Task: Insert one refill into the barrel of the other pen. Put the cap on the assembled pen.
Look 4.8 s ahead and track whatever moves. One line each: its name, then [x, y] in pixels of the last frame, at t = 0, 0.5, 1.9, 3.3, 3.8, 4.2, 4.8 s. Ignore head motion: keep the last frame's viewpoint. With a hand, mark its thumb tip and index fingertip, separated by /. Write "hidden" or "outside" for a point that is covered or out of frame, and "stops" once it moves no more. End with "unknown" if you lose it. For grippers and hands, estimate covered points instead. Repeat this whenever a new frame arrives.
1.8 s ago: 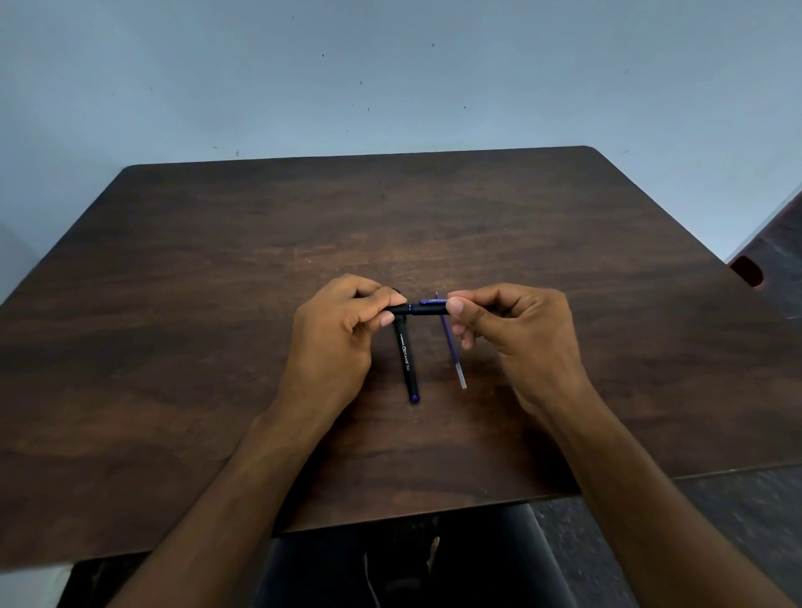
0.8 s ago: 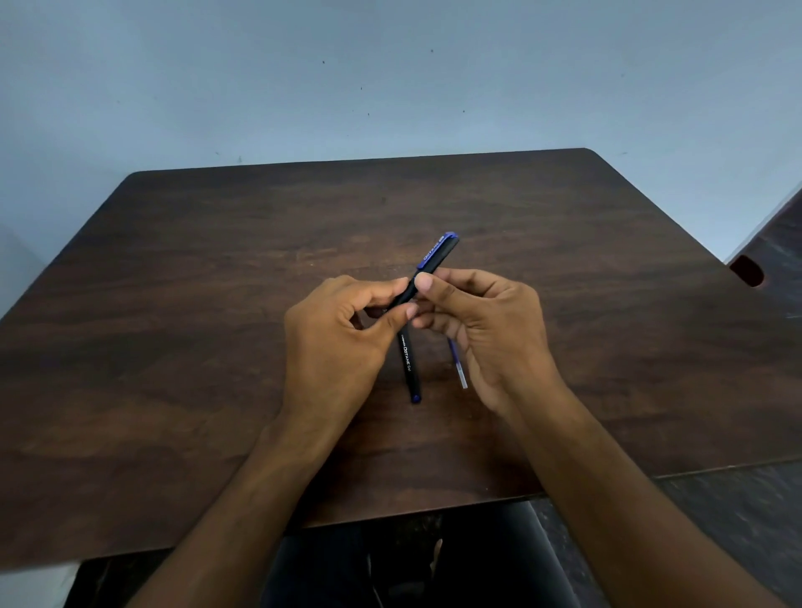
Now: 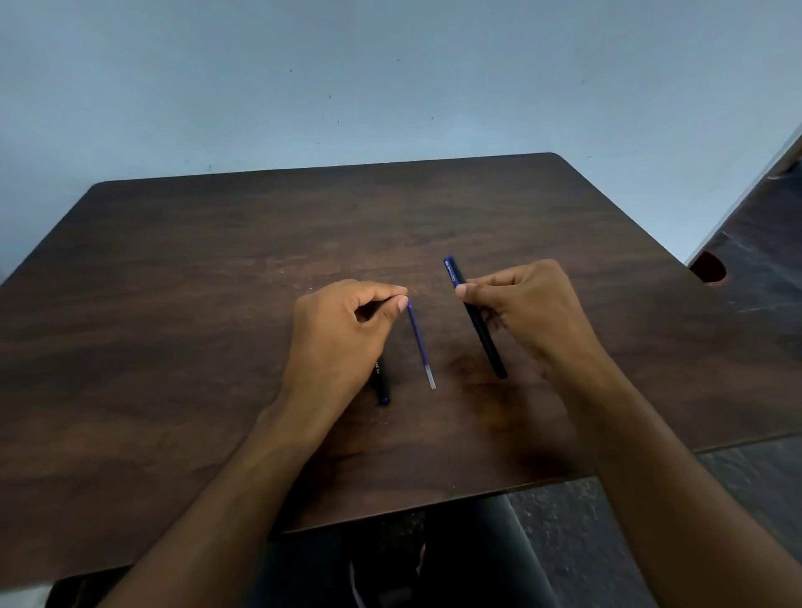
black capped pen with blue clip: [476, 318] [485, 329] [475, 324] [453, 299] stops
black pen barrel with white lettering: [380, 380] [380, 380] [380, 380] [374, 364] [401, 355] [380, 312] [428, 351]
black pen cap with blue clip: hidden hidden hidden [346, 302] [357, 291] [355, 286] [354, 284]
left hand: [402, 295]/[404, 281] [441, 304]/[441, 299] [404, 290]/[400, 284] [350, 292]/[348, 295] [365, 289]/[366, 297] [369, 285]/[367, 291] [360, 276]/[356, 286]
right hand: [458, 286]/[461, 294] [463, 313]/[473, 321] [459, 305]/[475, 315] [353, 332]/[379, 346] [372, 303]/[364, 329] [373, 289]/[365, 320] [415, 328]/[391, 341]

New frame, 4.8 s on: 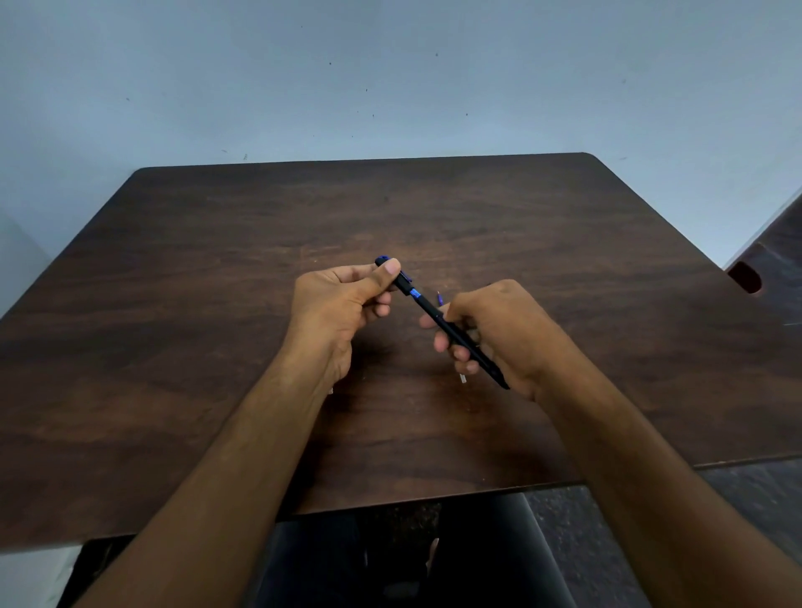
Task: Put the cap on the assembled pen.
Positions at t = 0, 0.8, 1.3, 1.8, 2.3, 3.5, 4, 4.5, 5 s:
black pen barrel with white lettering: [466, 342] [487, 345] [485, 339] [465, 332] [464, 330] [459, 330] [460, 330] [461, 328] [468, 331]
black pen cap with blue clip: [393, 273] [403, 309] [399, 315] stops
black pen grip with blue tip: [422, 301] [446, 303] [442, 294] [425, 277] [414, 274] [406, 274] stops
left hand: [398, 266]/[393, 276] [422, 298]/[400, 289] [412, 270]/[401, 270] [425, 278]/[439, 278] [426, 267]/[416, 283] [428, 258]/[413, 284] [428, 256]/[414, 279] [415, 269]/[422, 264] [423, 255]/[415, 268]
right hand: [451, 321]/[426, 332] [457, 318]/[454, 329] [463, 309]/[452, 321] [443, 304]/[419, 321] [437, 302]/[423, 314] [430, 302]/[419, 307] [429, 305]/[418, 305] [431, 301]/[420, 301] [436, 290]/[425, 296]

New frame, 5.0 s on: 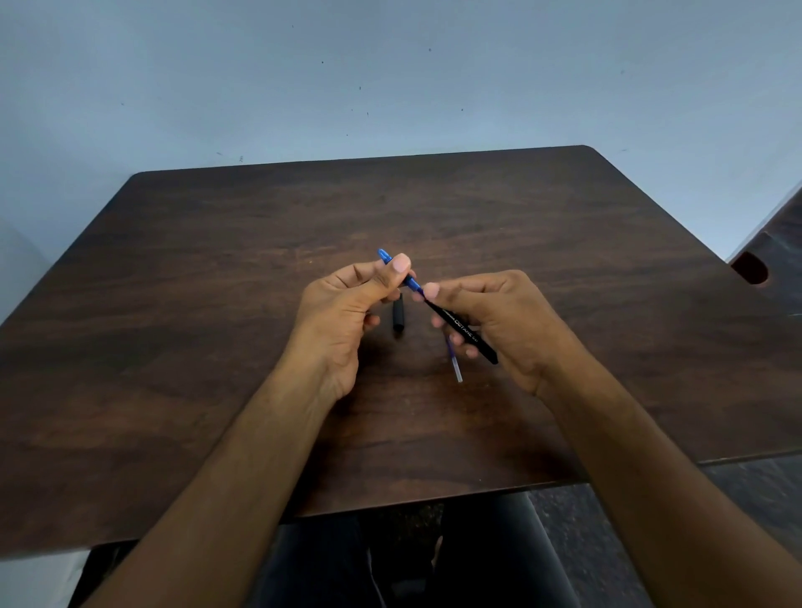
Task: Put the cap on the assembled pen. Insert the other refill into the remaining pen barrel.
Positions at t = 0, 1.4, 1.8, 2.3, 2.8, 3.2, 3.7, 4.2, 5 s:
black pen barrel with white lettering: [462, 330] [480, 336] [476, 337] [458, 338] [444, 342] [432, 344] [401, 345] [403, 343] [413, 342]
black pen grip with blue tip: [399, 270] [394, 351] [398, 345] stops
blue ink refill: hidden [429, 288] [419, 288] [405, 288] [352, 278] [260, 341] [259, 359] [271, 360] [304, 375]
left hand: [413, 254]/[407, 267] [429, 332]/[378, 329] [395, 283]/[388, 289] [412, 286]/[414, 285] [343, 242]/[355, 242] [309, 279]/[305, 288] [327, 301]/[311, 313] [334, 297]/[312, 305] [341, 304]/[323, 304]
right hand: [429, 289]/[418, 296] [442, 299]/[439, 311] [437, 297]/[432, 310] [423, 297]/[417, 305] [410, 301]/[402, 313] [403, 310]/[389, 317] [381, 310]/[388, 321] [387, 303]/[395, 314] [400, 302]/[406, 313]

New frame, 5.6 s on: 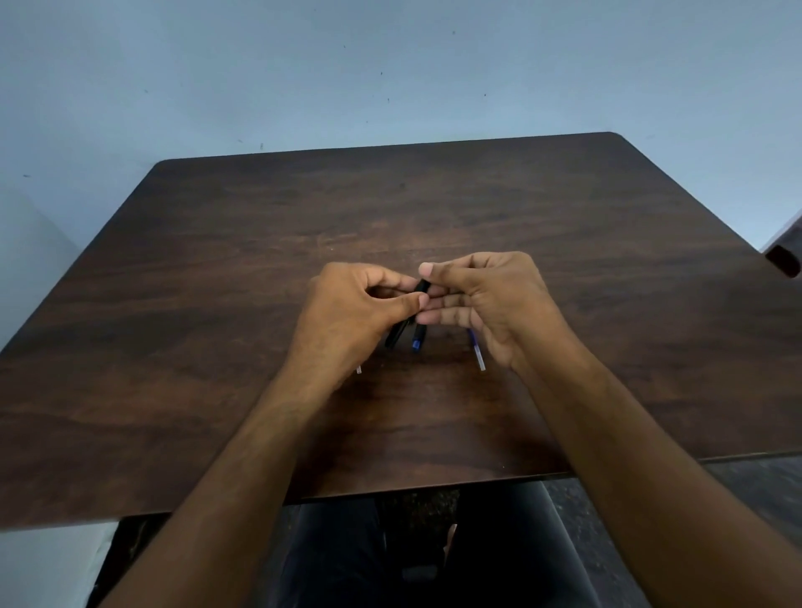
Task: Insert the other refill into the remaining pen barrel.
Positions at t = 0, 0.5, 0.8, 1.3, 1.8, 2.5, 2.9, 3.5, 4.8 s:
black pen barrel with white lettering: [406, 315] [411, 296] [410, 303] [403, 299] [401, 297] [398, 296] [392, 296] [366, 299] [366, 298]
black pen grip with blue tip: [420, 335] [420, 335] [420, 335] [420, 335] [420, 335] [420, 335] [420, 335] [418, 339] [469, 267]
blue ink refill: [476, 346] [476, 346] [478, 319] [499, 241] [496, 231] [449, 261] [440, 263] [415, 271] [420, 277]
left hand: [427, 296]/[422, 282] [426, 294]/[424, 279] [424, 300]/[423, 283] [414, 302]/[421, 283] [412, 297]/[415, 279] [407, 296]/[412, 276] [401, 295]/[408, 278] [375, 297]/[382, 280] [373, 299]/[380, 284]
right hand: [420, 270]/[427, 284] [475, 303]/[492, 312] [460, 311]/[483, 307] [499, 249]/[500, 257] [492, 244]/[491, 252] [467, 252]/[464, 258] [458, 256]/[459, 264] [401, 313]/[442, 331] [471, 266]/[461, 274]

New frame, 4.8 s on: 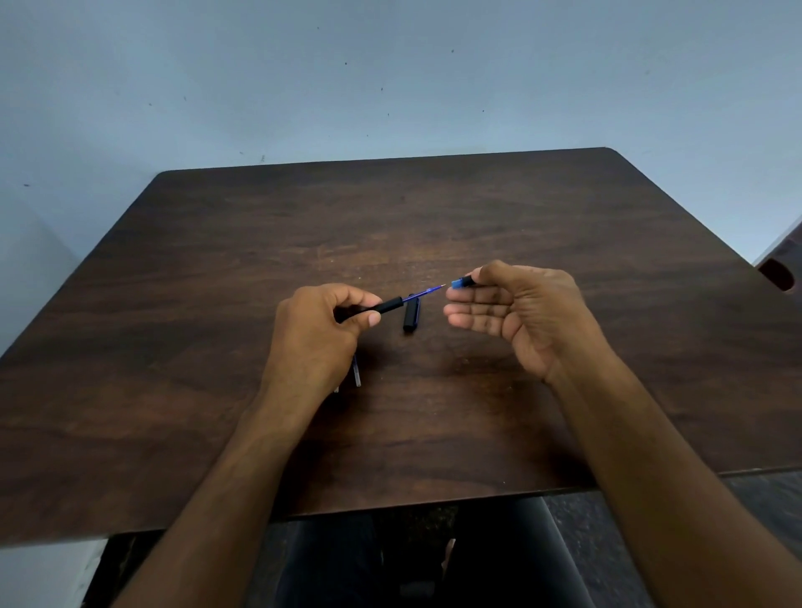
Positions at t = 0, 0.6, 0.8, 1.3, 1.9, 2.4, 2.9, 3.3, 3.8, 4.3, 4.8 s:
black pen barrel with white lettering: [366, 311] [376, 313] [376, 313] [377, 318] [375, 317] [372, 316] [372, 316] [369, 317] [368, 320] [362, 315] [332, 313]
black pen grip with blue tip: [469, 281] [436, 298] [433, 299] [436, 306] [432, 306] [428, 305] [430, 304] [423, 307] [425, 309] [414, 298] [382, 296]
left hand: [373, 312]/[380, 297] [387, 315]/[392, 297] [388, 316]/[394, 300] [391, 320]/[396, 301] [383, 321]/[390, 304] [379, 320]/[386, 301] [381, 318]/[388, 298] [376, 319]/[384, 300] [377, 323]/[382, 304] [369, 318]/[374, 298] [333, 313]/[340, 296]
right hand: [471, 279]/[461, 288] [440, 295]/[436, 303] [437, 296]/[431, 303] [430, 280]/[439, 328] [443, 277]/[455, 318] [437, 276]/[455, 321] [435, 281]/[446, 320] [430, 295]/[438, 311] [433, 297]/[443, 320] [424, 282]/[434, 318] [418, 320]/[395, 298]

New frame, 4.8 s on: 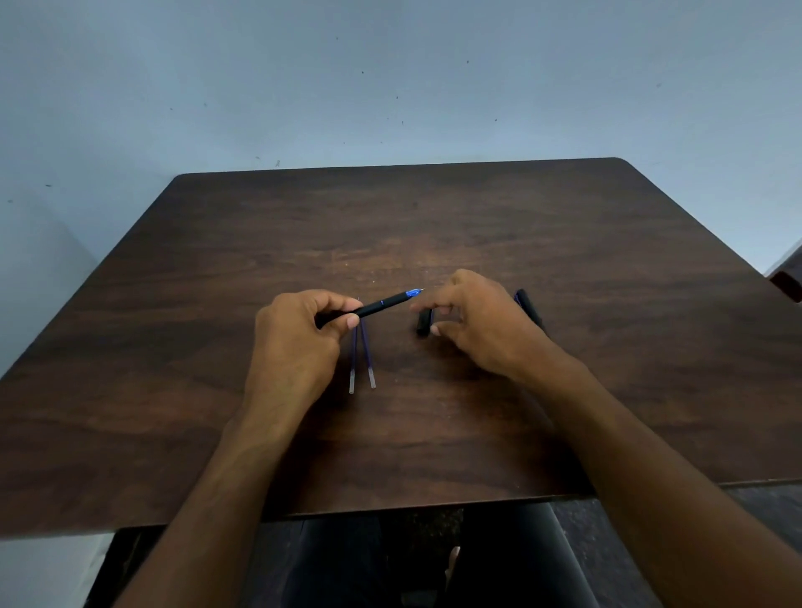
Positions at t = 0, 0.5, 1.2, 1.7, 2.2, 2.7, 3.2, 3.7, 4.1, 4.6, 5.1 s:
black pen barrel with white lettering: [350, 315] [357, 313] [370, 313] [372, 309] [381, 307] [381, 306] [373, 305] [435, 326] [522, 355] [519, 336] [516, 329]
black pen cap with blue clip: [425, 321] [458, 288] [457, 298] [456, 297] [447, 299] [445, 295] [435, 283] [447, 273] [503, 293] [511, 310] [508, 307]
black pen grip with blue tip: [400, 298] [410, 301] [421, 304] [420, 302] hidden hidden hidden hidden hidden hidden hidden
left hand: [350, 315]/[357, 298] [359, 313]/[368, 298] [371, 311]/[380, 296] [372, 310]/[383, 295] [383, 309]/[392, 294] [382, 308]/[389, 289] [383, 307]/[387, 284] [452, 317]/[441, 294] [480, 308]/[480, 302] [488, 315]/[486, 313] [463, 304]/[465, 304]
right hand: [432, 323]/[410, 301] [452, 285]/[447, 289] [443, 299]/[430, 292] [456, 305]/[447, 288] [442, 304]/[433, 291] [440, 300]/[429, 289] [446, 287]/[449, 276] [435, 294]/[445, 300] [505, 310]/[510, 325] [509, 319]/[528, 320] [505, 320]/[539, 330]

